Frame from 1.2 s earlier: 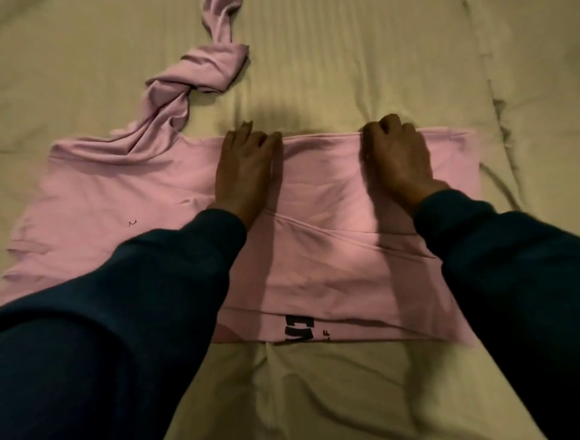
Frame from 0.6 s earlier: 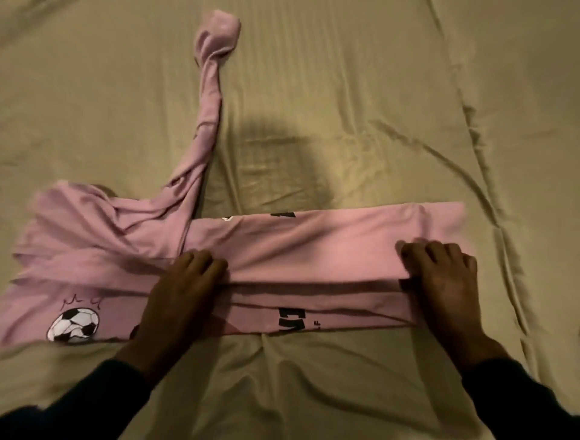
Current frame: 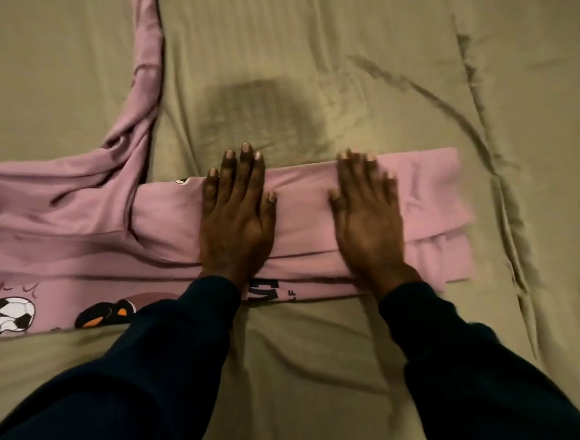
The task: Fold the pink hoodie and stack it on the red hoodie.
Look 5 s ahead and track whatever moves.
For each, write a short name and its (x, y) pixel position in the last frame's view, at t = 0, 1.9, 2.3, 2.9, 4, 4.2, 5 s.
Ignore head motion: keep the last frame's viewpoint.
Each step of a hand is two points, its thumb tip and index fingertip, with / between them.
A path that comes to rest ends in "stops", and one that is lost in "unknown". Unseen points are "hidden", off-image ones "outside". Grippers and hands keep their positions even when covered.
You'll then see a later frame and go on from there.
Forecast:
pink printed hoodie: (195, 236) hidden (211, 256) (192, 252) (207, 248) (157, 270) (114, 286)

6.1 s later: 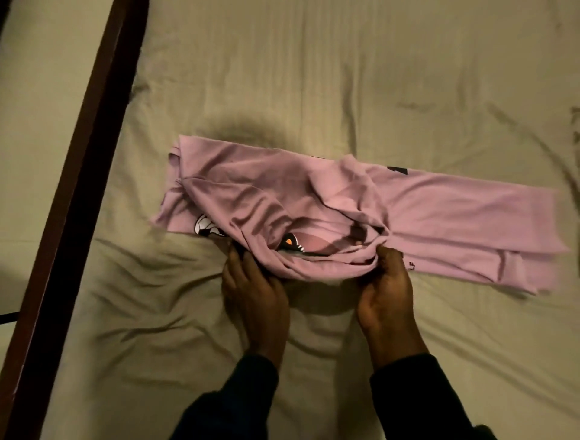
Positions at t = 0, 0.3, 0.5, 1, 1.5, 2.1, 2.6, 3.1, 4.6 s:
pink printed hoodie: (358, 218) (367, 215) (369, 218) (366, 208) (362, 207) (362, 208) (365, 210) (368, 206) (354, 207)
left hand: (268, 275)/(254, 256) (295, 238)/(301, 232) (341, 247)/(314, 229) (377, 253)/(356, 236) (360, 219)/(325, 207) (362, 211)/(347, 213) (412, 221)/(374, 216) (365, 214)/(347, 201) (317, 169)/(314, 158)
right hand: (374, 242)/(371, 230) (440, 258)/(411, 237) (466, 257)/(419, 245) (457, 264)/(454, 233) (479, 245)/(467, 240) (535, 242)/(524, 244) (465, 233)/(489, 230) (511, 218)/(503, 212) (512, 206)/(527, 194)

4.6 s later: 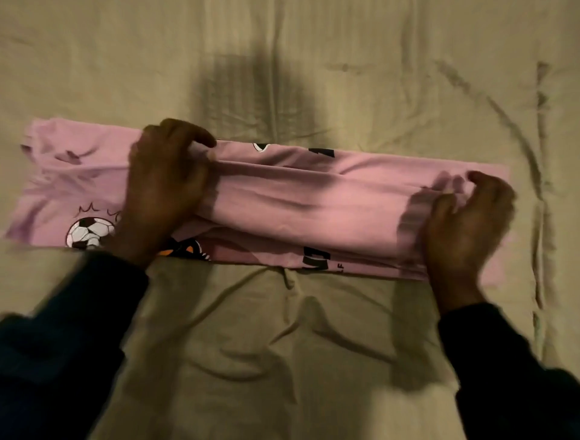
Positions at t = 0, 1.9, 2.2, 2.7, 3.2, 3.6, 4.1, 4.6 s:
pink printed hoodie: (263, 204) hidden (267, 208) (267, 207) (273, 206) (282, 207) (283, 208) (209, 207)

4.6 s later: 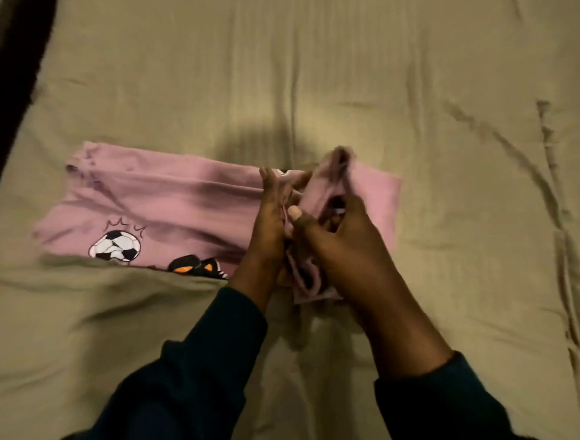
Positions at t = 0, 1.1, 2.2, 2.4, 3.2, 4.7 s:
pink printed hoodie: (227, 222) (224, 223) (121, 197) (144, 203) (129, 209) outside
left hand: (277, 169)/(315, 179) (285, 217)/(280, 181) (92, 169)/(58, 122) (120, 185)/(109, 151) (69, 222)/(68, 245) outside
right hand: (299, 204)/(314, 188) (362, 237)/(395, 233) (145, 194)/(159, 159) (163, 204)/(171, 166) (144, 161)/(175, 144) outside

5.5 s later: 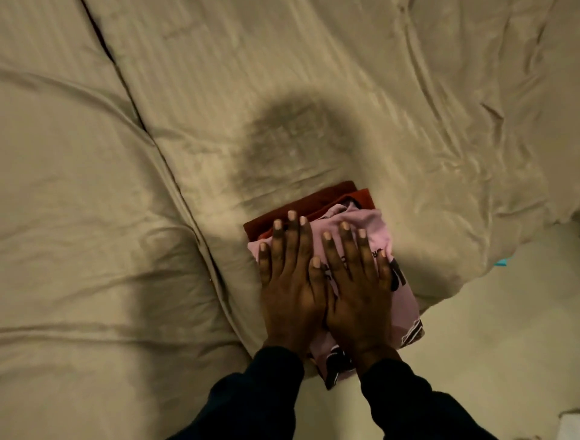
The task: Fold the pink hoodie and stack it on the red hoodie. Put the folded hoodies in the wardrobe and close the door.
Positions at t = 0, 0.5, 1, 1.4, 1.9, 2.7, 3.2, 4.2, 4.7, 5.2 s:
pink printed hoodie: (333, 286) (334, 285) (344, 292) (349, 295) (363, 335) hidden hidden hidden hidden hidden
left hand: (310, 258)/(298, 222) (313, 256)/(298, 221) (315, 251)/(280, 217) (318, 261)/(297, 258) (326, 318)/(291, 273) unknown
right hand: (322, 267)/(330, 231) (318, 269)/(327, 234) (332, 268)/(334, 224) (358, 257)/(354, 231) (406, 307)/(384, 229) unknown

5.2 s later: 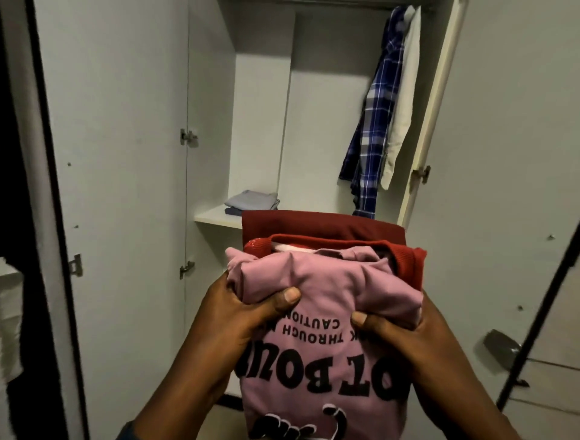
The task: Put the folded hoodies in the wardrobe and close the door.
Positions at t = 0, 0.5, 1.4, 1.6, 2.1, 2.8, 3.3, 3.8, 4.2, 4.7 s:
pink printed hoodie: (324, 345) (329, 243) (310, 203) (308, 209) (302, 218) (300, 221) (300, 221) (300, 217) (301, 215) (304, 207)
folded red and maroon hoodies: (328, 236) (329, 194) (311, 181) (310, 188) (313, 200) hidden hidden hidden hidden (295, 216)
left hand: (297, 297)/(275, 267) (315, 219)/(303, 213) (304, 190)/(299, 190) (303, 198)/(299, 198) (296, 200)/(289, 207) (297, 208)/(299, 205) (298, 210)/(299, 205) (300, 208)/(300, 205) (297, 210)/(298, 202) (291, 209)/(291, 209)
right hand: (352, 325)/(371, 270) (342, 229)/(352, 213) (314, 198)/(318, 195) (312, 202)/(316, 202) (309, 207)/(307, 213) (299, 208)/(301, 204) (301, 207)/(302, 204) (304, 203)/(304, 204) (302, 207)/(303, 213) (312, 219)/(313, 214)

